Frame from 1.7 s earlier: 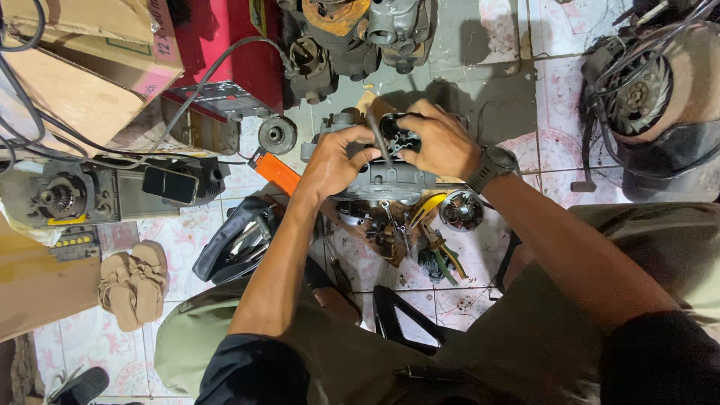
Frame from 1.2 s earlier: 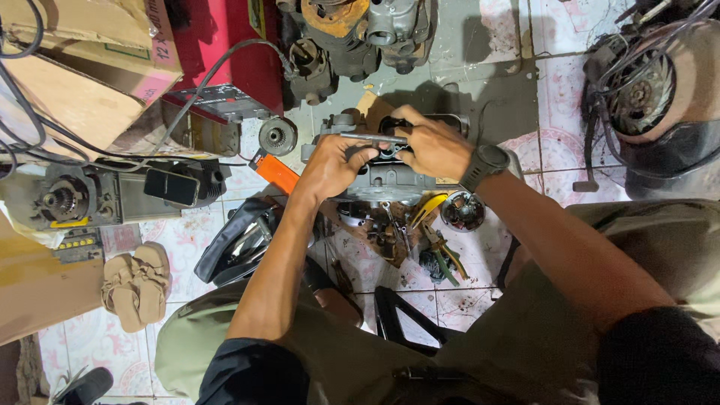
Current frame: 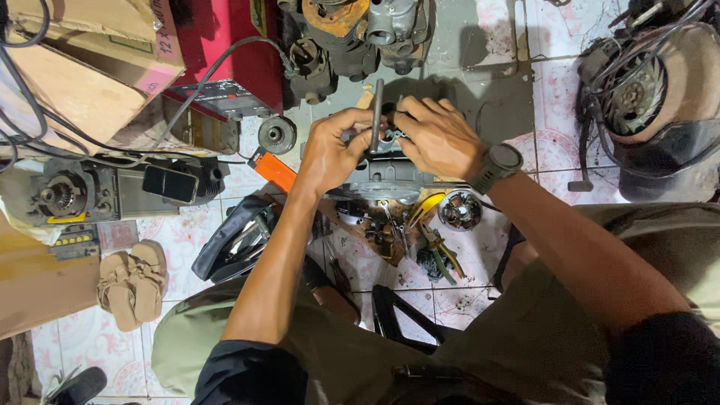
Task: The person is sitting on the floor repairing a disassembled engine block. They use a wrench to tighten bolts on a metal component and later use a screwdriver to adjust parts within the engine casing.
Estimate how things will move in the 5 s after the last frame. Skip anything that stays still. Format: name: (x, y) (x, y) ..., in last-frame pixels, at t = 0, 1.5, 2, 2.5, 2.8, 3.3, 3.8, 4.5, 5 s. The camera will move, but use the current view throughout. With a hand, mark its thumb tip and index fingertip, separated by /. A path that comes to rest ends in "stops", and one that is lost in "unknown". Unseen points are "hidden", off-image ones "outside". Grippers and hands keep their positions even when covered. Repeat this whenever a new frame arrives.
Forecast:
grey metal carburetor body: (394, 130) (439, 239) (433, 234) (448, 227) (451, 224) (440, 226) (408, 229) (415, 242) (404, 257)
metal T-handle wrench: (376, 119) (381, 225) (376, 226) (374, 217) (386, 217) (350, 237) (343, 237) (357, 235) hidden
left hand: (380, 131)/(384, 119) (412, 254)/(386, 246) (410, 249)/(387, 244) (403, 241)/(386, 235) (409, 241)/(394, 235) (363, 255)/(360, 250) (350, 248)/(352, 247) (367, 226)/(367, 241) (400, 243)/(407, 241)
right hand: (402, 144)/(396, 122) (446, 256)/(440, 229) (440, 249)/(432, 229) (453, 240)/(452, 220) (456, 238)/(454, 218) (445, 237)/(443, 216) (412, 242)/(405, 220) (426, 256)/(417, 236) (440, 301)/(444, 249)

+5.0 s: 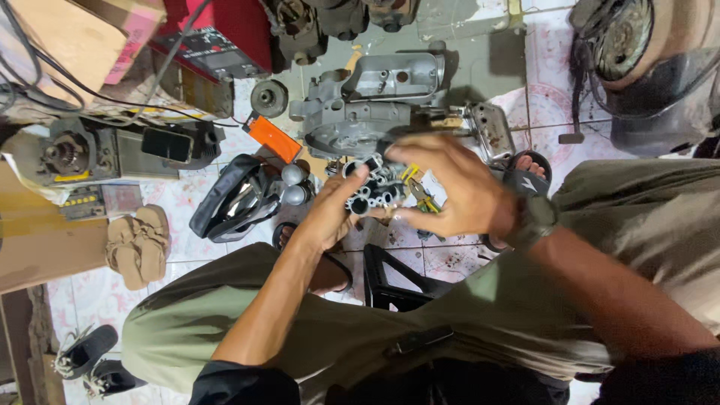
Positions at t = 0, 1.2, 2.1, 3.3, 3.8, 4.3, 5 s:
grey metal carburetor body: (374, 187) (337, 208) (302, 208) (323, 218) (316, 211) (324, 211) (358, 214)
yellow and black screwdriver: hidden hidden (380, 205) (425, 219) (402, 220) (404, 219) (382, 228)
left hand: (367, 170)/(378, 174) (326, 213)/(318, 199) (285, 202)/(291, 206) (288, 205)/(300, 204) (276, 193)/(299, 199) (274, 198)/(299, 188) (325, 201)/(328, 195)
right hand: (395, 210)/(393, 153) (409, 195)/(400, 191) (375, 221)/(376, 212) (421, 238)/(417, 203) (395, 236)/(394, 203) (394, 230)/(393, 203) (378, 240)/(363, 229)

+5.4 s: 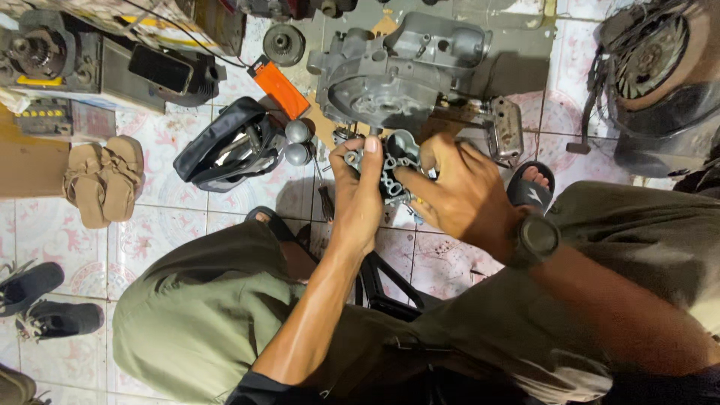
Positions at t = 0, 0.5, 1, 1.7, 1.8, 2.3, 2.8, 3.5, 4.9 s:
grey metal carburetor body: (391, 165) (336, 156) (312, 165) (337, 167) (346, 170) (361, 164) (355, 158) (347, 152) (341, 160)
yellow and black screwdriver: (419, 185) (442, 145) (403, 187) (441, 149) (440, 161) (446, 196) (428, 201) (432, 198) (425, 200)
left hand: (368, 143)/(359, 145) (296, 128)/(308, 148) (276, 137)/(291, 159) (294, 145)/(308, 160) (304, 143)/(319, 158) (317, 130)/(343, 141) (331, 127)/(338, 135) (327, 126)/(319, 130) (329, 142)/(302, 141)
right hand: (412, 193)/(401, 175) (417, 144)/(422, 132) (394, 192)/(398, 192) (427, 151)/(429, 163) (428, 163)/(424, 178) (455, 199)/(432, 181) (429, 215)/(411, 183) (414, 207)/(406, 171) (405, 193)/(408, 189)

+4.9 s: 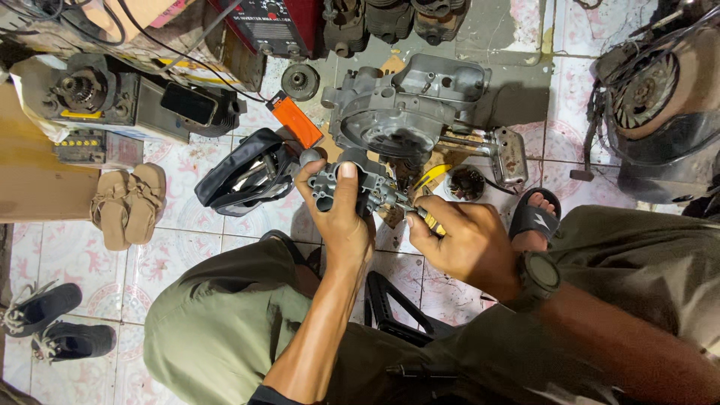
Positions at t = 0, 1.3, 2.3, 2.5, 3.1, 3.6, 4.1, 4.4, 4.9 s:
grey metal carburetor body: (353, 185) (358, 184) (375, 187) (378, 189) (374, 189) (374, 190) (377, 189) (379, 188) (385, 187)
yellow and black screwdriver: (431, 220) (445, 205) (452, 198) (452, 201) (451, 201) (447, 203) (468, 230) (437, 229) (423, 218)
left hand: (342, 168)/(318, 168) (328, 172)/(331, 174) (339, 177)/(364, 166) (343, 178)/(368, 167) (341, 179)/(366, 169) (339, 179)/(365, 166) (332, 177)/(373, 162) (331, 178)/(377, 159) (340, 179)/(365, 160)
right hand: (412, 215)/(415, 210) (422, 218)/(416, 193) (434, 204)/(444, 174) (432, 206)/(444, 171) (429, 213)/(439, 176) (431, 213)/(442, 177) (447, 238)/(460, 222) (420, 232)/(432, 210) (418, 227)/(415, 202)

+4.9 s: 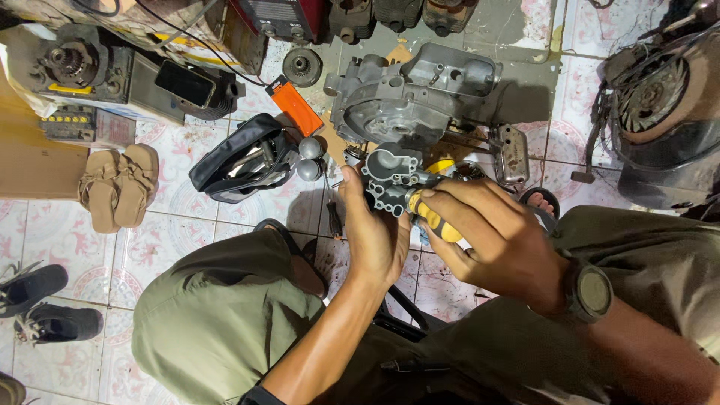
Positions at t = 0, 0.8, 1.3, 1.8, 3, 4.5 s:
yellow and black screwdriver: (433, 215) (462, 197) (437, 209) (452, 204) (455, 203) (444, 209)
left hand: (345, 170)/(372, 151) (346, 164)/(401, 147) (346, 167)/(399, 144) (338, 168)/(391, 142) (346, 169)/(398, 141) (342, 172)/(385, 141)
right hand: (427, 223)/(426, 197) (445, 210)/(458, 176) (430, 220)/(435, 194) (435, 219)/(454, 187) (436, 215)/(450, 185) (433, 216)/(444, 188)

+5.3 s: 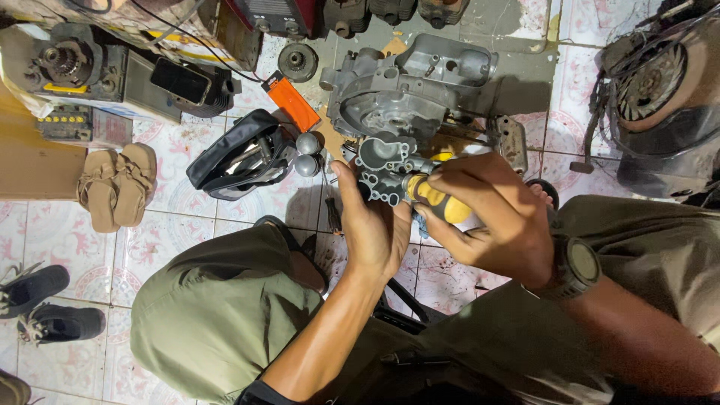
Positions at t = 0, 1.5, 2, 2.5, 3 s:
yellow and black screwdriver: (435, 197) (429, 198) (438, 186) (466, 191) (444, 203)
left hand: (335, 165)/(378, 133) (341, 162)/(379, 142) (348, 160)/(380, 140) (342, 158)/(393, 131) (345, 160)/(401, 137)
right hand: (427, 209)/(431, 179) (425, 206)/(419, 180) (433, 200)/(428, 169) (448, 202)/(464, 167) (441, 212)/(433, 187)

